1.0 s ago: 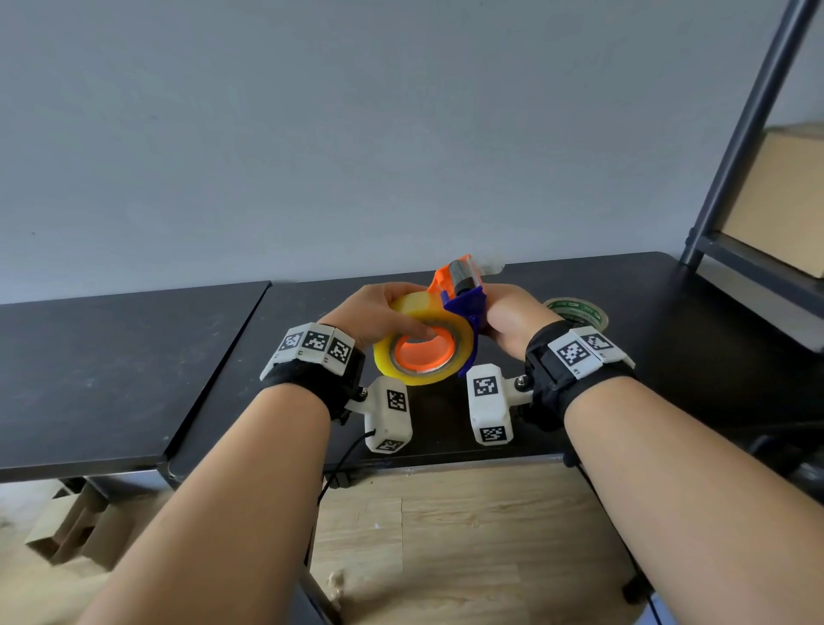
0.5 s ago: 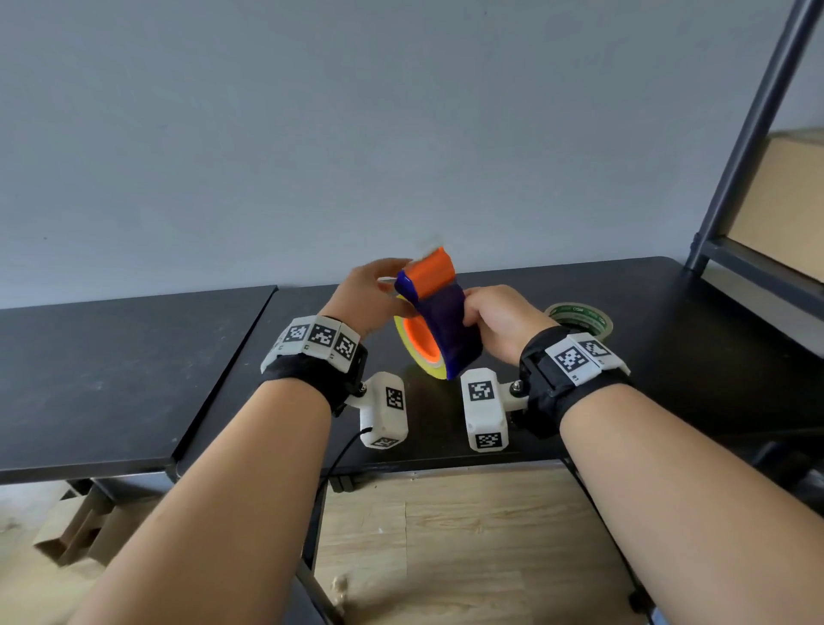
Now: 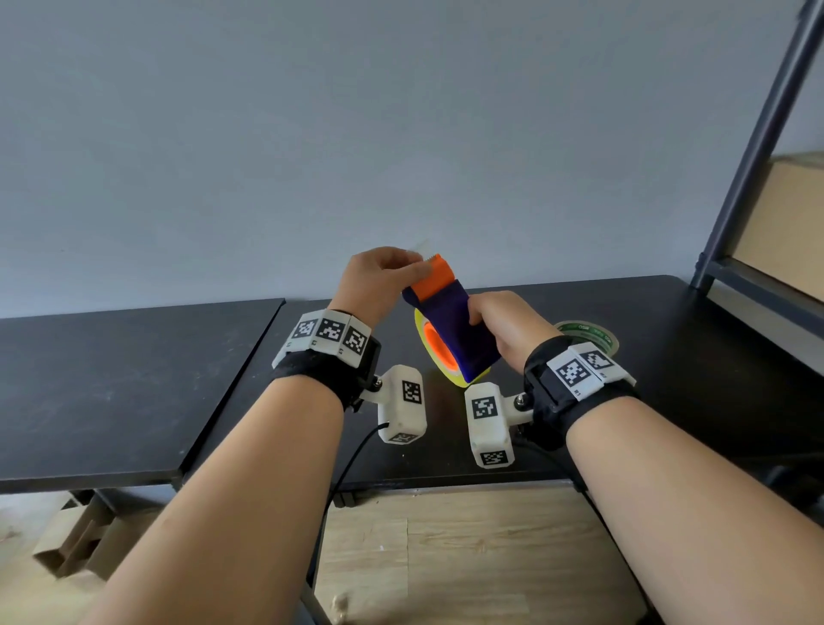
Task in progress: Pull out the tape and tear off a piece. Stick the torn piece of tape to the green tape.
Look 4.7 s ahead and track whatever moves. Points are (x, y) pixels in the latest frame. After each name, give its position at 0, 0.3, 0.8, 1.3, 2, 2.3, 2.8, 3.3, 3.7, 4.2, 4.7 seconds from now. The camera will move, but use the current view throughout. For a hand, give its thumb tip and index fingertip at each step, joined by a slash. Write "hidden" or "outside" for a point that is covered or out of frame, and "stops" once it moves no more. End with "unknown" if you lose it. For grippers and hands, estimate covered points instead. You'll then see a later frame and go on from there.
orange and blue tape dispenser with yellowish roll: (451, 322) (443, 324) (422, 325) (437, 330) (452, 324) (447, 317) (423, 331) (428, 351) (461, 351) stops
small piece of clear tape: hidden hidden hidden hidden (389, 264) (374, 289) (362, 309) (381, 307) (440, 304) (492, 316) (523, 319)
left hand: (426, 264)/(422, 262) (404, 263)/(406, 261) (376, 268)/(385, 261) (393, 268)/(400, 270) (378, 257)/(387, 256) (365, 273)/(374, 279) (353, 298)/(352, 300) (378, 303)/(372, 305) (438, 303)/(431, 305) (471, 334)/(488, 319) (516, 305)/(519, 318)
right hand: (470, 324)/(479, 317) (449, 313)/(447, 320) (430, 309)/(460, 337) (438, 298)/(464, 336) (455, 290)/(480, 329) (447, 291)/(481, 328) (425, 325)/(445, 329) (418, 330)/(436, 317) (446, 315)/(440, 311) (500, 311)/(495, 312) (567, 337)/(539, 316)

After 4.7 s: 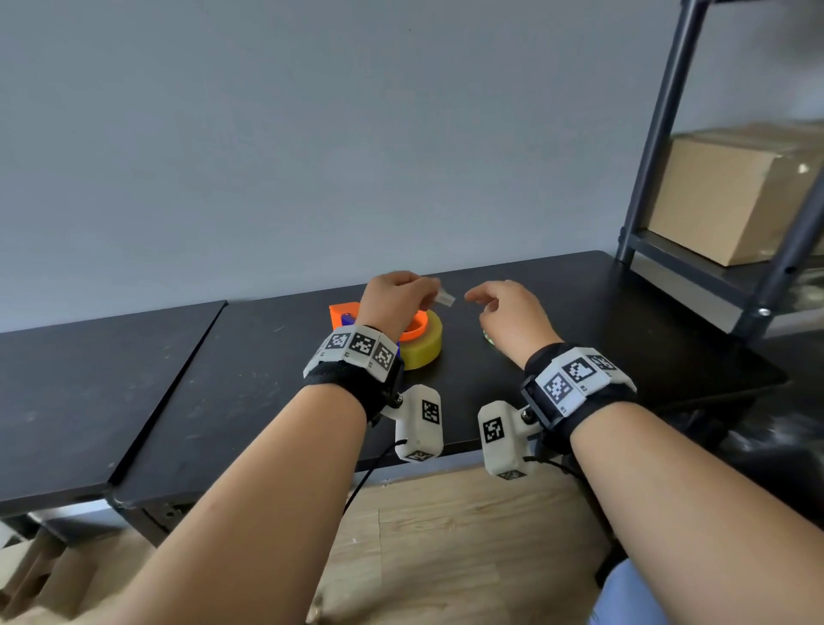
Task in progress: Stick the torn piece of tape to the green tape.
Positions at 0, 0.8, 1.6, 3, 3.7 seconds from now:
orange and blue tape dispenser with yellowish roll: (397, 335) (397, 335) (397, 335) (356, 313) (346, 310)
small piece of clear tape: (444, 298) (498, 319) (503, 325) hidden hidden
green tape roll: (510, 322) (510, 322) (510, 321) (440, 317) (422, 306)
left hand: (436, 284)/(439, 296) (487, 319)/(479, 316) (497, 328)/(496, 324) (368, 322)/(375, 319) (362, 328)/(366, 310)
right hand: (489, 312)/(465, 294) (510, 306)/(510, 316) (507, 320)/(517, 312) (445, 323)/(436, 320) (409, 311)/(417, 300)

